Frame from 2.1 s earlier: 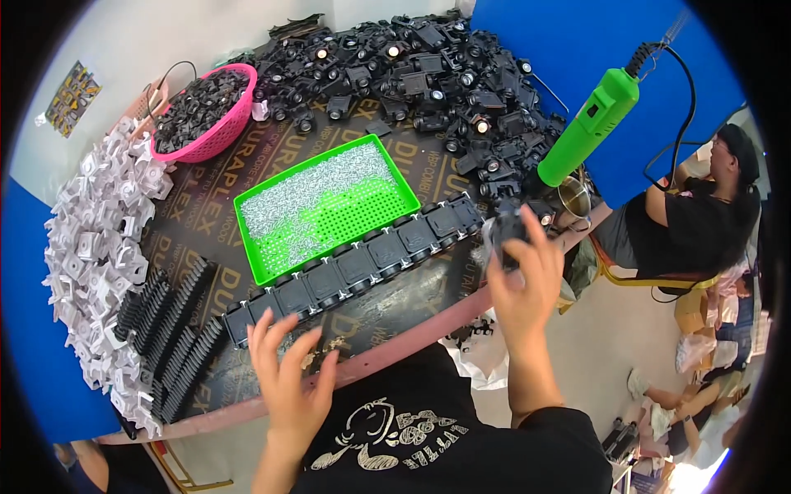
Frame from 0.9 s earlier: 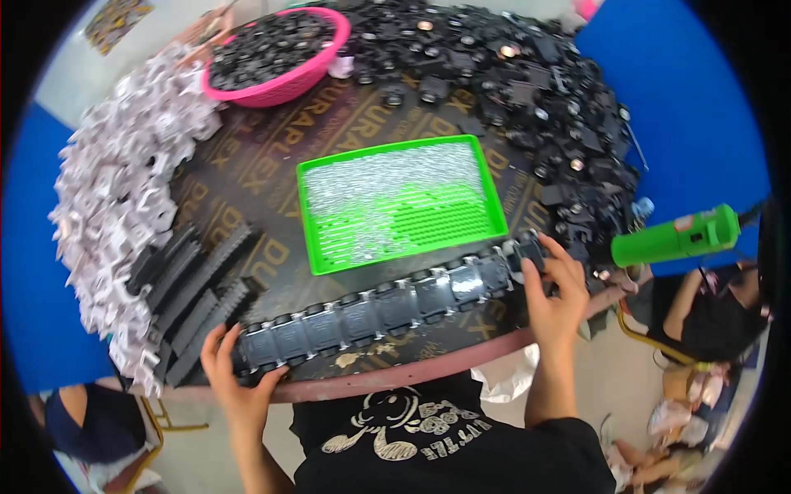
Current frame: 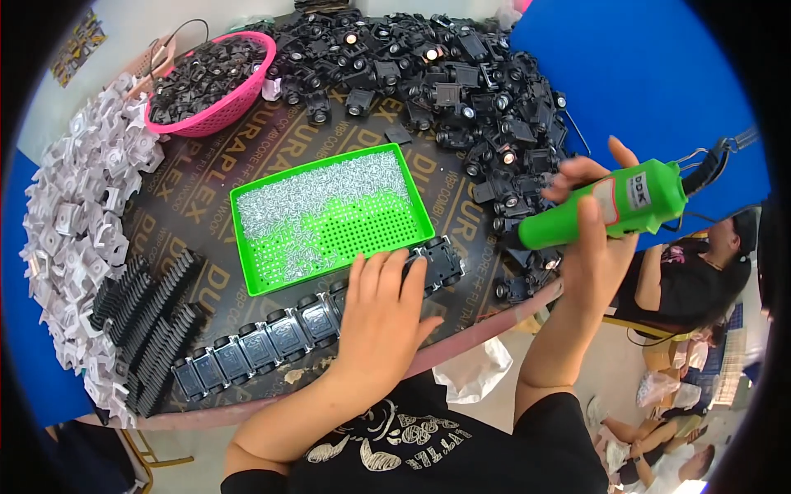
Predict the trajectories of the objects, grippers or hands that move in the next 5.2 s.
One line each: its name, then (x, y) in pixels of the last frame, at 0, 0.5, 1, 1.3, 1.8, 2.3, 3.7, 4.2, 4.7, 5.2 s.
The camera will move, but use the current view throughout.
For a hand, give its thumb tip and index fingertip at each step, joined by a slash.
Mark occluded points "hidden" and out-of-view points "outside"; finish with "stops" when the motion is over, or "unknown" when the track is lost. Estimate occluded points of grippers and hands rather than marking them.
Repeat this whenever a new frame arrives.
green electric screwdriver: (602, 207) (530, 147) (574, 221) (567, 211) (574, 218) (571, 215) (567, 212) (568, 215) (566, 205) (564, 213)
left hand: (431, 322)/(423, 263) (427, 324)/(424, 275) (275, 276)/(277, 243) (317, 274)/(318, 250) (307, 262)/(282, 270) (377, 189)/(346, 229) (404, 179)/(415, 227) (346, 236)/(329, 266) (405, 255)/(416, 239) (357, 271)/(378, 225)
right hand: (588, 189)/(609, 137) (486, 133)/(495, 93) (620, 265)/(601, 179) (613, 255)/(586, 168) (616, 274)/(582, 180) (614, 263)/(574, 176) (599, 255)/(563, 168) (601, 274)/(566, 178) (586, 238)/(554, 166) (572, 260)/(564, 176)

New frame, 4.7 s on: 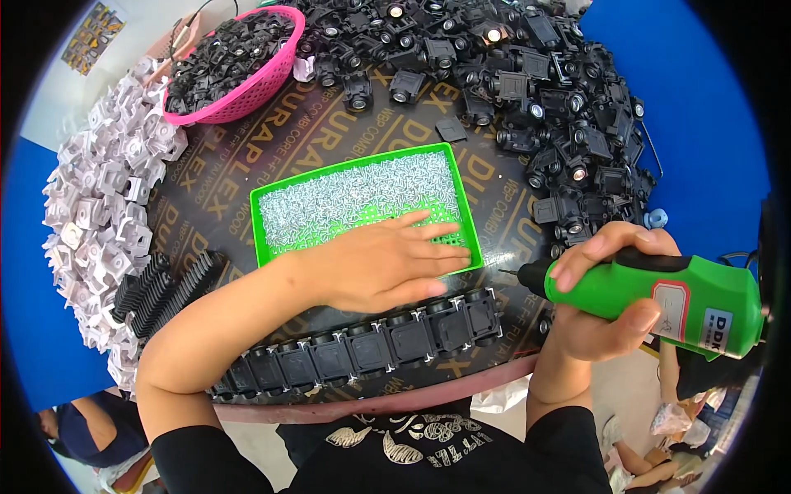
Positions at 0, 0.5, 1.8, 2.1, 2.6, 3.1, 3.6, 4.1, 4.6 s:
green electric screwdriver: (646, 296) (641, 306) (638, 241) (644, 247) (637, 247) (648, 257) (630, 254) (600, 252) (575, 238)
left hand: (443, 286)/(460, 261) (386, 294)/(418, 238) (414, 295)/(443, 242) (416, 306)/(442, 239) (386, 303)/(422, 240) (329, 304)/(354, 267) (402, 272)/(428, 220) (340, 301)/(346, 231) (330, 303)/(321, 230)
right hand: (654, 351)/(639, 222) (630, 368)/(649, 241) (566, 178)/(591, 155) (576, 185)/(599, 158) (558, 184)/(587, 159) (589, 194)/(611, 166) (548, 197)/(580, 166) (493, 209)/(525, 174) (474, 202)/(495, 178)

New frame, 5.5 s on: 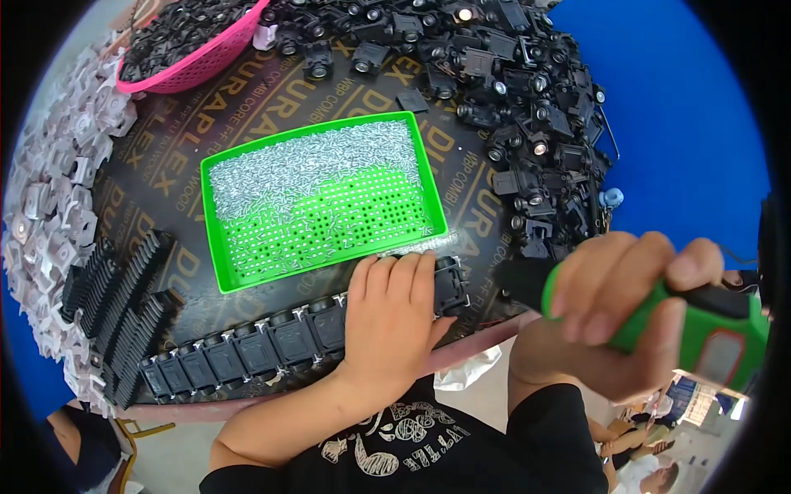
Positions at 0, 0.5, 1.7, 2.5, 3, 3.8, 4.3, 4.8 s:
green electric screwdriver: (655, 319) (618, 316) (613, 313) (636, 308) (598, 320) (576, 207) (604, 238) (605, 318)
left hand: (444, 321)/(436, 253) (448, 322)/(442, 254) (449, 323)/(446, 285) (447, 322)/(451, 277) (437, 320)/(436, 255) (448, 323)/(427, 260) stops
right hand: (676, 320)/(687, 261) (570, 313)/(605, 268) (552, 302)/(593, 255) (614, 297)/(625, 256) (506, 347)/(523, 312) (485, 181)/(516, 151) (588, 229)/(598, 184) (543, 347)/(586, 295)

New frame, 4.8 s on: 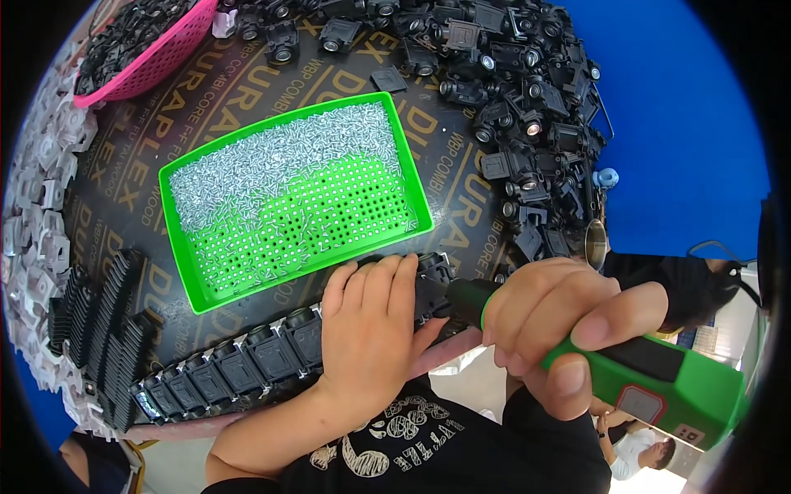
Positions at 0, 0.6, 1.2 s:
green electric screwdriver: (618, 356) (577, 355) (579, 203)
right hand: (546, 388)/(597, 326) (481, 358)/(523, 307) (463, 160)/(496, 133)

